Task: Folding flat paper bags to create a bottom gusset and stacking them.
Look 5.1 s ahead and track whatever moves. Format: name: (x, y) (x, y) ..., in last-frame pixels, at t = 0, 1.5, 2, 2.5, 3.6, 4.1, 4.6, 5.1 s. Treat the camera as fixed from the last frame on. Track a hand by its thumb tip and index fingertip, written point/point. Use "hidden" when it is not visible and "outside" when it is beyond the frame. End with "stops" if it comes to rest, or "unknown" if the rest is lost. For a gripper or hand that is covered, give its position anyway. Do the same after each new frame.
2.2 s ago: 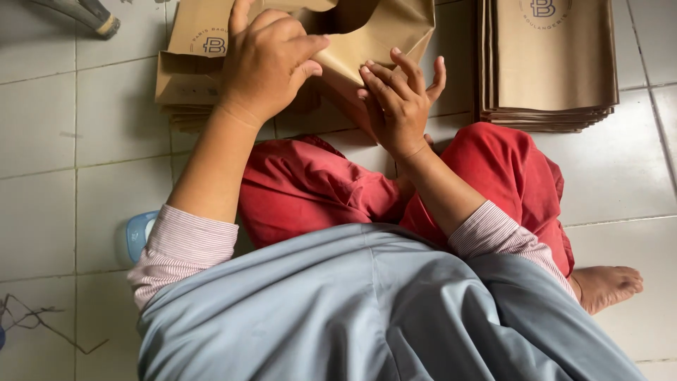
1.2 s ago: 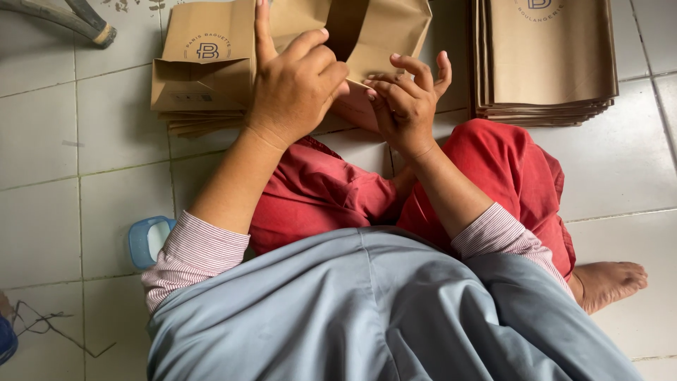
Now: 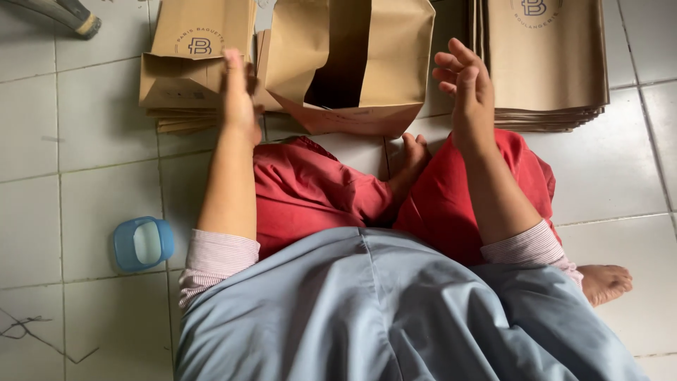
brown paper bag with blue logo: (347, 66) (378, 88) (377, 86) (375, 78) stops
left hand: (226, 51)/(230, 45) (341, 131)/(322, 110) (334, 131)/(330, 112) (331, 114)/(319, 111) (319, 116)/(333, 86) (330, 100)/(331, 94) (339, 121)/(336, 91) (337, 117)/(340, 86)
right hand: (467, 70)/(454, 44) (419, 104)/(427, 110) (416, 109)/(425, 116) (420, 102)/(434, 99) (432, 101)/(416, 70) (423, 101)/(414, 73) (422, 102)/(418, 76) (429, 100)/(416, 82)

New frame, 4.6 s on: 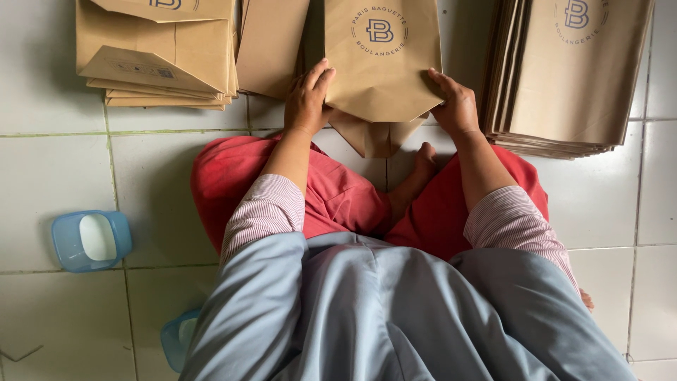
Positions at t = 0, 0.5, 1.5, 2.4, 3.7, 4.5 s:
left hand: (331, 106)/(333, 71) (330, 102)/(339, 68) (321, 84)/(339, 71) (310, 88)/(308, 87) (311, 90)/(334, 56) (311, 82)/(333, 60)
right hand: (429, 101)/(431, 71) (438, 99)/(428, 77) (436, 95)/(422, 79) (427, 99)/(429, 86) (420, 100)/(417, 77) (421, 91)/(409, 78)

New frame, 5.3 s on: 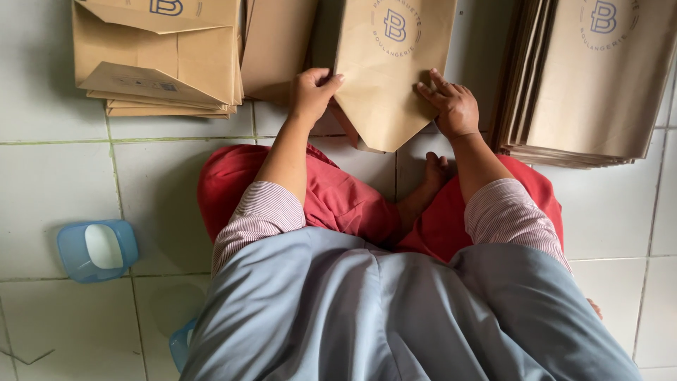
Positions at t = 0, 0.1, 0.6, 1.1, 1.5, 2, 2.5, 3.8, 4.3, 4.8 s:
left hand: (339, 77)/(333, 73) (335, 81)/(330, 84) (335, 85)/(329, 66) (338, 94)/(332, 69) (345, 91)/(330, 69) (343, 97)/(327, 68) (343, 95)/(350, 71) (349, 95)/(337, 75) (333, 97)/(345, 73) (335, 83)/(353, 66)
right hand: (437, 98)/(417, 84) (437, 98)/(418, 83) (433, 101)/(417, 80) (482, 84)/(469, 83) (434, 96)/(443, 87) (428, 99)/(447, 83) (429, 103)/(424, 74) (363, 97)/(350, 89) (358, 78)/(360, 80) (383, 99)/(386, 95)

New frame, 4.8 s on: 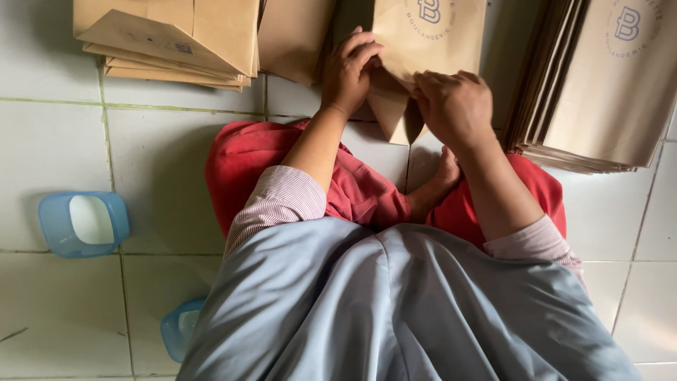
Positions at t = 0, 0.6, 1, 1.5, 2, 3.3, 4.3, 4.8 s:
brown paper bag with blue logo: (423, 51) (430, 54) (438, 66) (465, 155) (515, 242) (509, 199) (516, 180) (515, 182)
left hand: (360, 67)/(382, 50) (420, 66)/(429, 51) (449, 75)/(438, 64) (502, 147)/(481, 136) (506, 187)/(482, 183) (513, 148)/(502, 126) (499, 128)/(494, 129) (510, 137)/(509, 125)
right hand: (416, 88)/(418, 84) (450, 74)/(460, 59) (473, 73)/(477, 65) (550, 103)/(548, 104) (623, 171)/(619, 157) (576, 152)/(556, 138) (633, 95)/(637, 71) (522, 116)/(528, 122)

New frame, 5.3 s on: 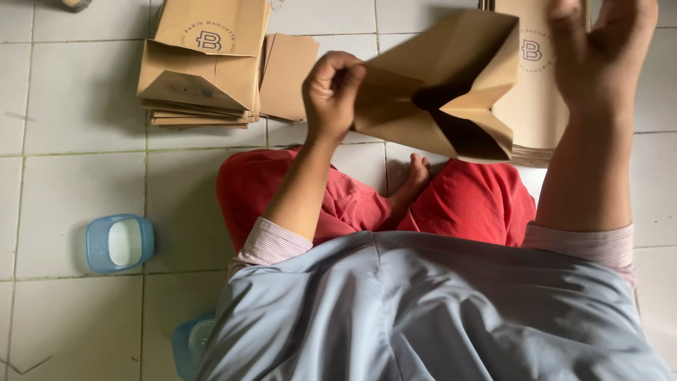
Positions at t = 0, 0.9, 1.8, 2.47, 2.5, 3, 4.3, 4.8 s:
brown paper bag with blue logo: (436, 90) (423, 75) (382, 111) (385, 113) (385, 114) (387, 122) (385, 115) (383, 112)
left hand: (362, 69)/(360, 72) (368, 58)/(356, 65) (338, 146)/(355, 124) (343, 144)/(353, 128) (345, 143)/(353, 128) (351, 124)/(339, 125) (388, 129)/(388, 105) (387, 125)/(380, 101)

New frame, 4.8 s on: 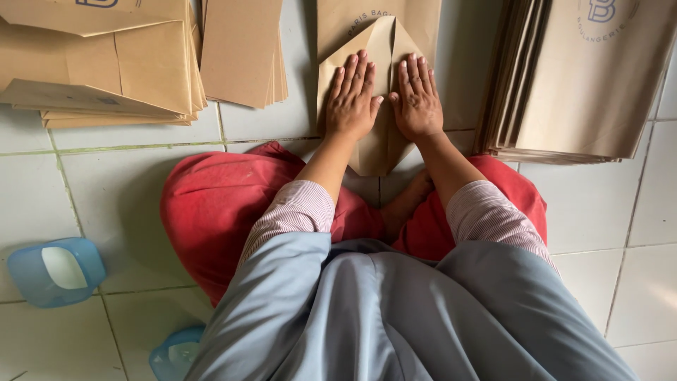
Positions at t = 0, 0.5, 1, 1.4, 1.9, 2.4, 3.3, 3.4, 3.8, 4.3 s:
brown paper bag with blue logo: (378, 79) (379, 81) (380, 74) (380, 72) (380, 73) (376, 68) (374, 65) (372, 66) (365, 63) (372, 74)
left hand: (381, 98)/(374, 64) (333, 66)/(322, 43) (323, 69)/(321, 67) (322, 73)/(318, 64) (359, 99)/(350, 63) (359, 100)/(350, 66) (354, 95)/(346, 61) (345, 83)/(343, 58) (349, 80)/(336, 46) (357, 75)/(341, 42)
right hand: (393, 93)/(401, 63) (378, 93)/(371, 71) (358, 55)/(364, 60) (355, 50)/(363, 54) (350, 53)/(358, 54) (347, 43)/(353, 46) (344, 37)/(356, 29) (346, 36)/(355, 24) (354, 32)/(359, 4) (354, 157)/(368, 142)

